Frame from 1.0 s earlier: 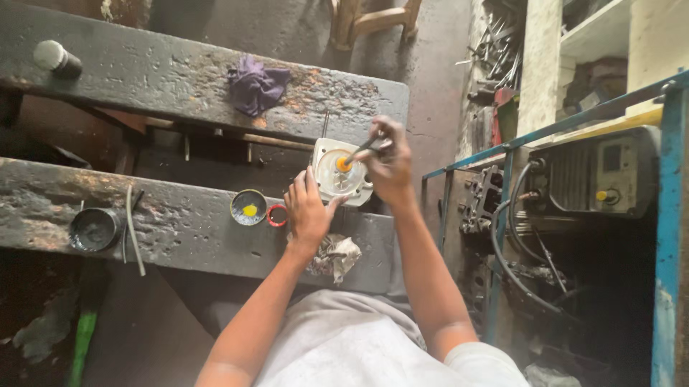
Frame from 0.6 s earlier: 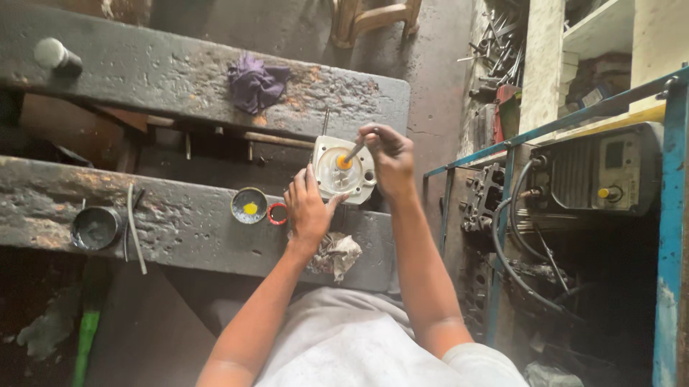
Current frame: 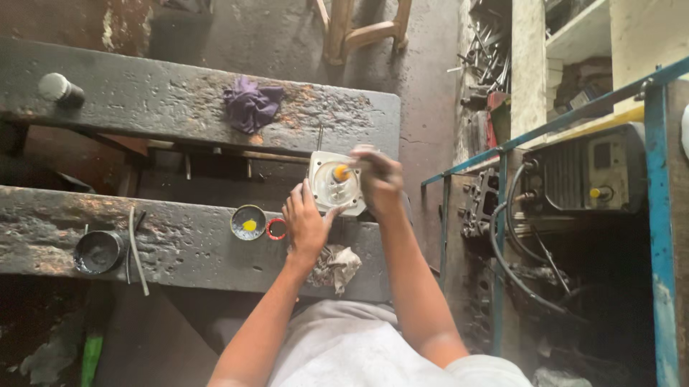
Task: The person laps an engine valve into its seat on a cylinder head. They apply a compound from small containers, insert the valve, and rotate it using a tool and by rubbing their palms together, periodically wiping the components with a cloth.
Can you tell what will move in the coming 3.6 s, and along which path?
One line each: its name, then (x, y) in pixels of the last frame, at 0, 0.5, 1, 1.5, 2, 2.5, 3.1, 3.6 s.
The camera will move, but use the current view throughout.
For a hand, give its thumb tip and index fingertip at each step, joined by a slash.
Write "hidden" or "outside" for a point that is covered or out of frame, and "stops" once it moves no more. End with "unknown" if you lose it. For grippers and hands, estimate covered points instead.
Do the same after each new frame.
left hand: (343, 210)/(303, 181) (342, 213)/(304, 184) (344, 210)/(306, 182) (344, 208)/(305, 179) (340, 211)/(305, 178) (336, 113)/(347, 92) (401, 204)/(370, 157) (365, 154)/(356, 120)
right hand: (358, 163)/(354, 152) (341, 170)/(358, 158) (360, 149)/(355, 145) (366, 159)/(368, 152) (350, 169)/(354, 159) (359, 151)/(343, 137) (404, 92)/(394, 84) (398, 112)/(393, 101)

